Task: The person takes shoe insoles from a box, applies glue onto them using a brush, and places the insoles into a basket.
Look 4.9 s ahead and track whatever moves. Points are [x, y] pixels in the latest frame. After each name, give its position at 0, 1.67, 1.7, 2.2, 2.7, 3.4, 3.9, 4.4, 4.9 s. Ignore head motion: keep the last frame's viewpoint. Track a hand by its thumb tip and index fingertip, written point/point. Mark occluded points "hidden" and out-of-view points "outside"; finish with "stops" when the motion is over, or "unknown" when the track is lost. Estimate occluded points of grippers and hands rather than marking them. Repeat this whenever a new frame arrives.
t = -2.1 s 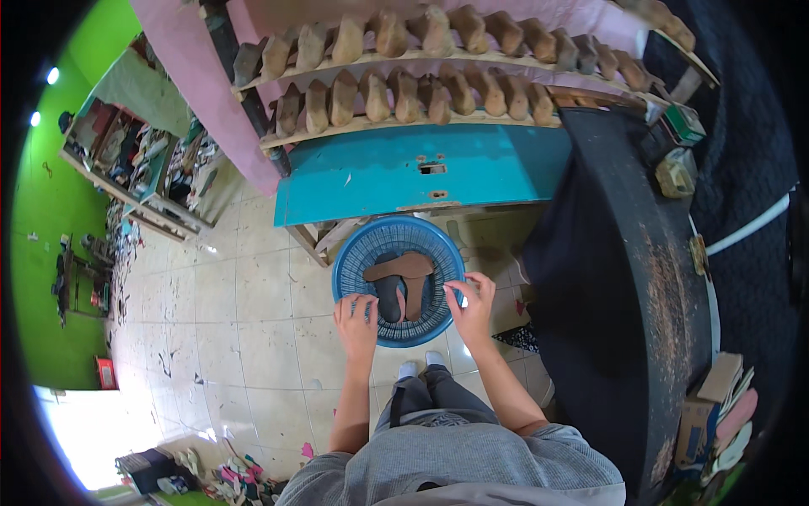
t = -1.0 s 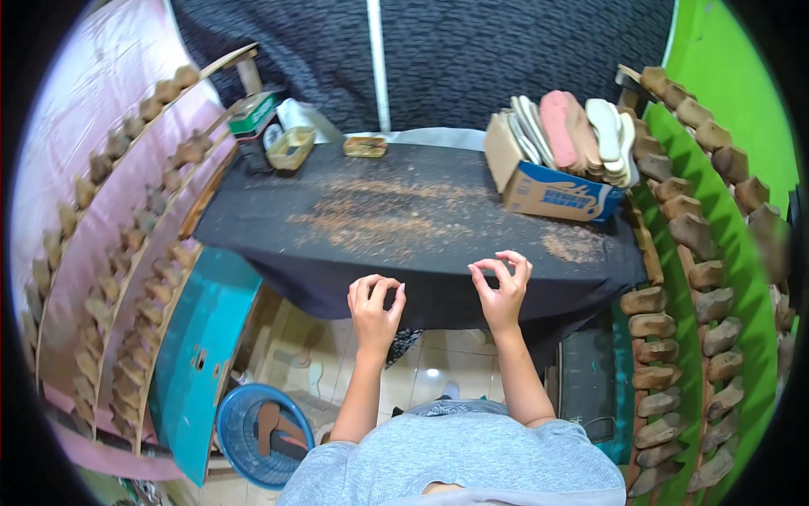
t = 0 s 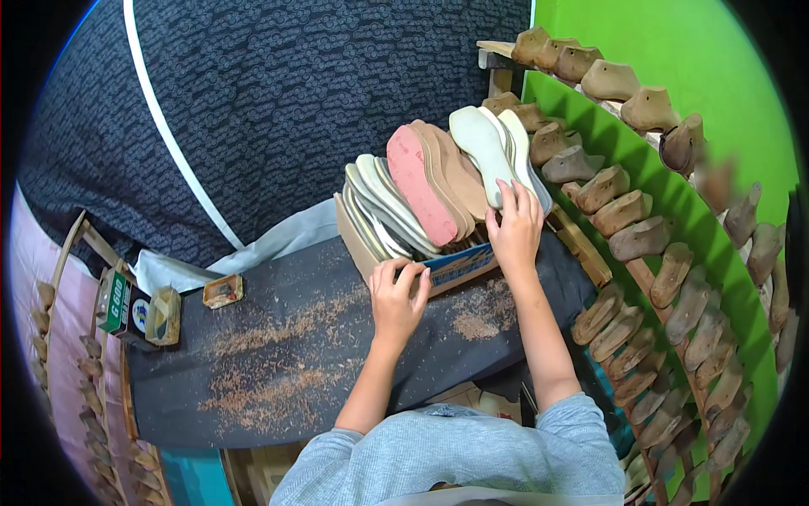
pink and white shoe insole: [485, 154] [310, 356] [300, 364] [213, 367] [178, 365] [189, 356] [191, 355] [198, 351] [196, 349]
glue brush with red handle: [226, 293] [226, 293] [226, 293] [226, 293] [226, 293] [229, 289] [217, 288] [167, 319] [167, 322]
left hand: [426, 274]/[421, 270] [326, 374]/[311, 355] [318, 375]/[306, 355] [215, 375]/[225, 347] [172, 373]/[193, 349] [177, 363]/[199, 346] [178, 362]/[203, 344] [188, 357]/[209, 346] [185, 354]/[206, 343]
right hand: [492, 211]/[501, 184] [381, 393]/[373, 387] [375, 399]/[364, 396] [276, 406]/[246, 385] [232, 404]/[212, 392] [246, 304]/[241, 284] [226, 292]/[220, 284] [182, 329]/[174, 317] [185, 340]/[169, 327]

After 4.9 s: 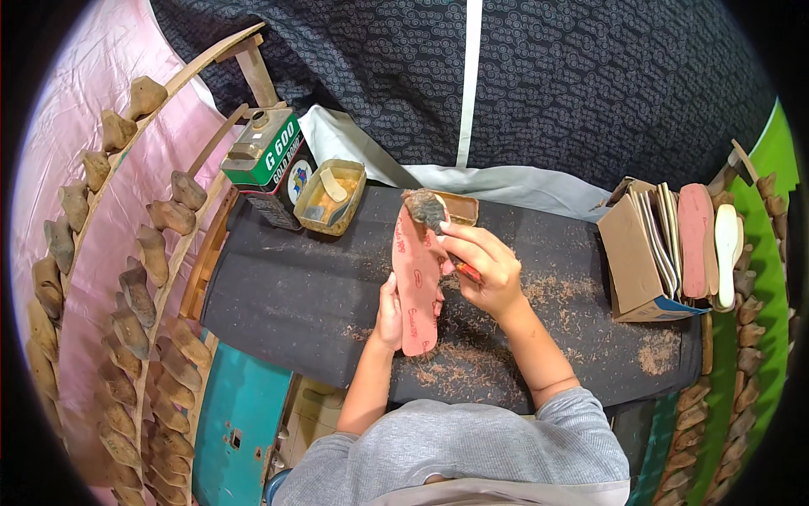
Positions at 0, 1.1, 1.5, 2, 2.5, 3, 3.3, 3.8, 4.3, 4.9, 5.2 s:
pink and white shoe insole: [417, 275] [401, 256] [394, 257] [384, 251] [371, 243] [370, 234] [367, 230] [354, 231] [354, 236] [370, 240] [406, 250]
glue brush with red handle: [444, 237] [421, 303] [423, 310] [426, 315] [426, 326] [429, 324] [428, 320] [426, 320] [454, 315] [440, 329] [440, 304]
left hand: [386, 271]/[428, 270] [370, 261]/[413, 263] [364, 256]/[411, 258] [354, 250]/[402, 247] [335, 246]/[389, 236] [335, 240]/[387, 227] [332, 236]/[381, 220] [322, 241]/[368, 218] [318, 246]/[370, 223] [334, 247]/[384, 227] [364, 253]/[419, 251]
right hand: [443, 268]/[441, 245] [437, 327]/[422, 310] [432, 333]/[424, 312] [436, 337]/[427, 314] [437, 349]/[430, 328] [435, 346]/[429, 326] [440, 346]/[431, 326] [439, 348]/[432, 331] [461, 344]/[460, 322] [448, 349]/[444, 333] [446, 327]/[444, 308]

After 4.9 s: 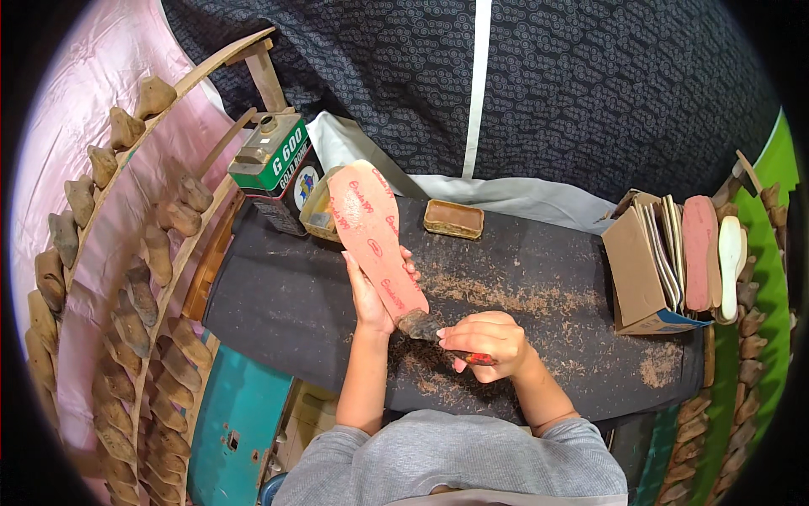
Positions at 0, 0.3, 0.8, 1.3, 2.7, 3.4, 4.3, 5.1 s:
pink and white shoe insole: [375, 248] [411, 259] [423, 271] [421, 273] [410, 273] [408, 272] [405, 274] [394, 264]
glue brush with red handle: [442, 339] [443, 314] [454, 257] [485, 226] [475, 226] [478, 238] [470, 253] [446, 274]
left hand: [339, 254]/[389, 236] [368, 261]/[424, 260] [384, 266]/[433, 264] [385, 268]/[436, 268] [372, 270]/[424, 271] [370, 269]/[423, 270] [371, 271]/[422, 270] [356, 266]/[404, 256]
right hand: [450, 358]/[447, 342] [449, 337]/[447, 318] [453, 290]/[459, 267] [484, 249]/[490, 233] [485, 244]/[485, 224] [476, 258]/[482, 238] [471, 266]/[473, 249] [443, 294]/[448, 278]

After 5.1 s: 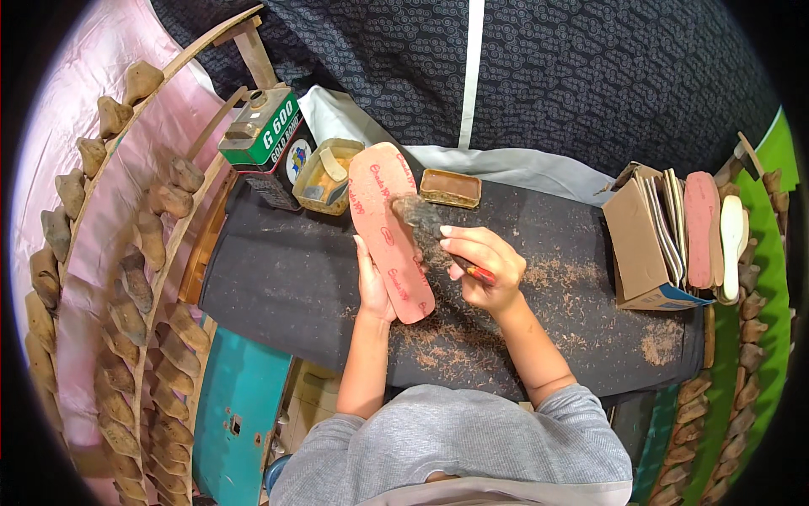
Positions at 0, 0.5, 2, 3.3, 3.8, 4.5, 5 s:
pink and white shoe insole: [389, 234] [379, 229] [359, 236] [389, 235] [412, 244] [400, 243] [385, 235]
glue brush with red handle: [444, 240] [428, 283] [476, 239] [480, 184] [468, 186] [459, 196] [442, 224]
left hand: [351, 237]/[400, 225] [343, 231]/[388, 219] [327, 241]/[368, 225] [353, 236]/[402, 229] [374, 243]/[421, 236] [359, 243]/[410, 235] [345, 237]/[397, 222]
right hand: [441, 262]/[446, 244] [435, 307]/[433, 288] [497, 251]/[481, 238] [488, 199]/[486, 180] [471, 210]/[469, 188] [460, 223]/[466, 201] [448, 257]/[446, 237]

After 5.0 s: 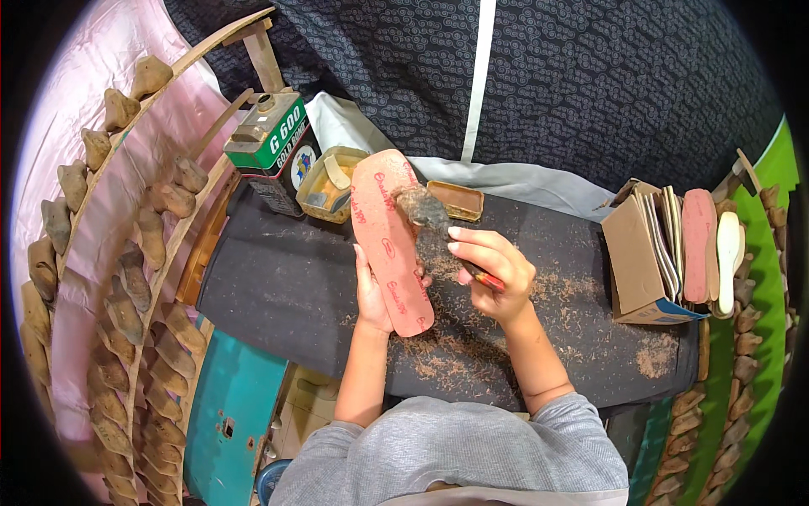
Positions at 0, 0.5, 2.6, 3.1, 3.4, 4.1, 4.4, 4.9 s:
pink and white shoe insole: [389, 245] [415, 249] [350, 219] [334, 222] [333, 224] [416, 244] [383, 233] [377, 226]
glue brush with red handle: [449, 237] [461, 214] [440, 311] [440, 292] [442, 299] [466, 242] [442, 307] [454, 310]
left hand: [350, 245]/[402, 232] [372, 243]/[423, 234] [314, 227]/[359, 208] [305, 232]/[348, 207] [302, 236]/[340, 211] [370, 243]/[422, 232] [342, 235]/[392, 224] [331, 230]/[389, 216]
right hand: [453, 269]/[453, 250] [464, 242]/[466, 222] [442, 340]/[440, 321] [447, 316]/[443, 301] [445, 321]/[442, 302] [466, 271]/[468, 248] [448, 329]/[446, 313] [459, 338]/[459, 320]

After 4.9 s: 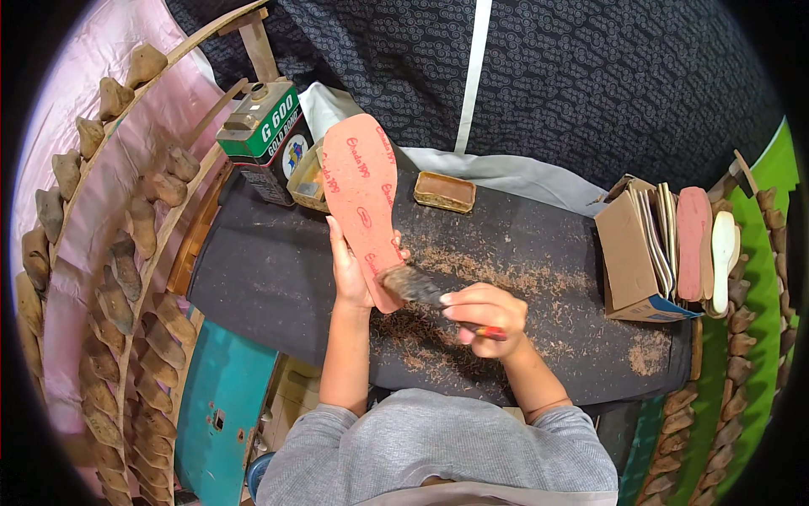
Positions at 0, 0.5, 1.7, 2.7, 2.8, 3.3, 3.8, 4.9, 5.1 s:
pink and white shoe insole: [365, 215] [373, 226] [353, 229] [368, 239] [370, 240] [389, 248] [409, 270] [355, 474] [330, 505]
glue brush with red handle: [442, 301] [448, 291] [429, 317] [464, 201] [465, 202] [456, 204] stops
left hand: [318, 218]/[378, 205] [326, 231]/[379, 215] [315, 233]/[363, 219] [332, 241]/[378, 230] [335, 241]/[380, 230] [351, 246]/[401, 243] [390, 277]/[401, 261] [384, 493]/[346, 486] outside
right hand: [447, 329]/[447, 312] [456, 312]/[454, 298] [448, 323]/[437, 315] [464, 209]/[465, 197] [465, 211]/[466, 199] [456, 227]/[461, 210] [424, 246]/[425, 229] [347, 465]/[337, 448] [320, 499]/[312, 485]

